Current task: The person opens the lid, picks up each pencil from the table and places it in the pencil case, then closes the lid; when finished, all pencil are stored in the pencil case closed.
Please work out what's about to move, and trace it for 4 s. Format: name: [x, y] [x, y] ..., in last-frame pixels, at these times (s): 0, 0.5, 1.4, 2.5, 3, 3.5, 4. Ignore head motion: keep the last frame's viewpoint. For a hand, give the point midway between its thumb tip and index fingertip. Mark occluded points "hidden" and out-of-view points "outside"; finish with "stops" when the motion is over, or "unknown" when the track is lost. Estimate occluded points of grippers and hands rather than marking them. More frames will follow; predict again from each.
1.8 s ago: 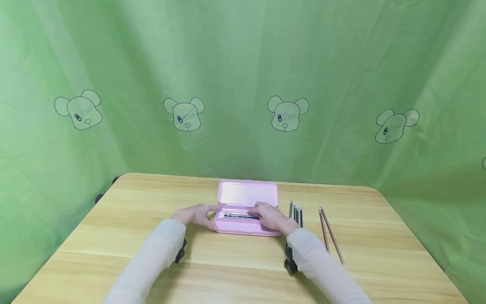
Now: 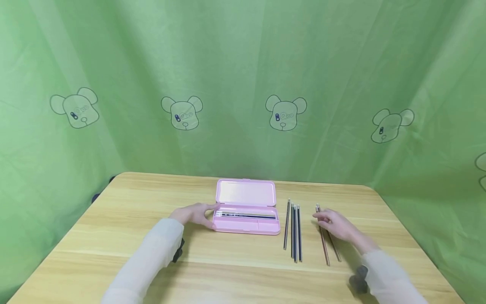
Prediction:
red pencil: [330, 236] [330, 236] [329, 234] [305, 213] [277, 209] [244, 210] [243, 210]
right hand: [326, 218] [336, 224] [336, 226] [317, 213] [293, 211] [268, 210] [258, 210]

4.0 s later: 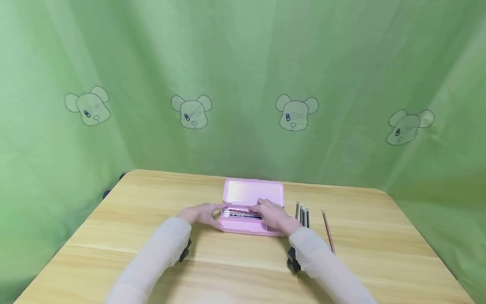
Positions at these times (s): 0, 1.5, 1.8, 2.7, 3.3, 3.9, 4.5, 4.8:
red pencil: [329, 234] [329, 234] [329, 234] [329, 234] [332, 246] [331, 241] [313, 219] [289, 215]
right hand: [266, 211] [269, 212] [277, 209] [321, 218] [337, 231] [337, 234] [323, 220] [304, 217]

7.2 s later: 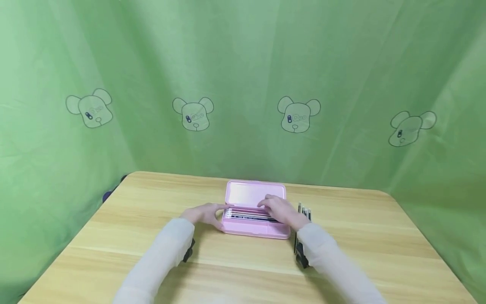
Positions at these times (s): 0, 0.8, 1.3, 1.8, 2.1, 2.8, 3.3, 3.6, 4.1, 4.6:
dark pencil: [310, 216] [310, 216] [310, 216] [310, 216] [310, 216] [311, 239] [319, 238] [320, 238] [322, 234] [323, 225]
right hand: [272, 207] [285, 215] [295, 210] [314, 215] [320, 221] [320, 231] [326, 232] [328, 231] [332, 230] [332, 222]

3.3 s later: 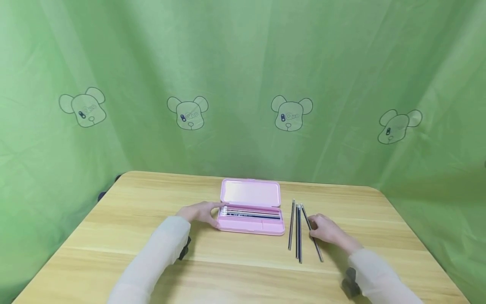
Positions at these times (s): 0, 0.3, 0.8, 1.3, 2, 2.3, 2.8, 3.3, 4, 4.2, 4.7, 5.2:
dark pencil: [312, 233] [313, 233] [315, 229] [316, 221] [282, 212] [264, 212] [249, 213] stops
right hand: [319, 227] [320, 226] [324, 225] [324, 218] [296, 212] [283, 212] [266, 213] [264, 215] [266, 214] [266, 214] [272, 212] [289, 212]

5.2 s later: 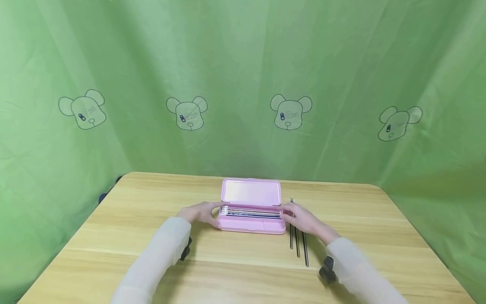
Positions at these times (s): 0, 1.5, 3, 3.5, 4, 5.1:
dark pencil: [305, 239] [315, 232] [248, 213] stops
right hand: [290, 211] [325, 231] [264, 210] [261, 212] [265, 210] [298, 216]

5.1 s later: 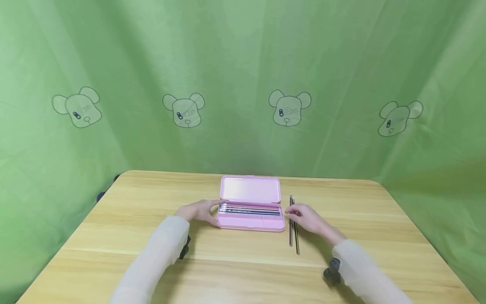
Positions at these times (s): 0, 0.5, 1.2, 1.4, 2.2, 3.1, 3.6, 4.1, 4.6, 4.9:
dark pencil: [295, 227] [296, 226] [306, 227] [307, 226] [273, 211] [249, 209] stops
right hand: [298, 213] [306, 216] [313, 221] [314, 221] [289, 210] [263, 208] stops

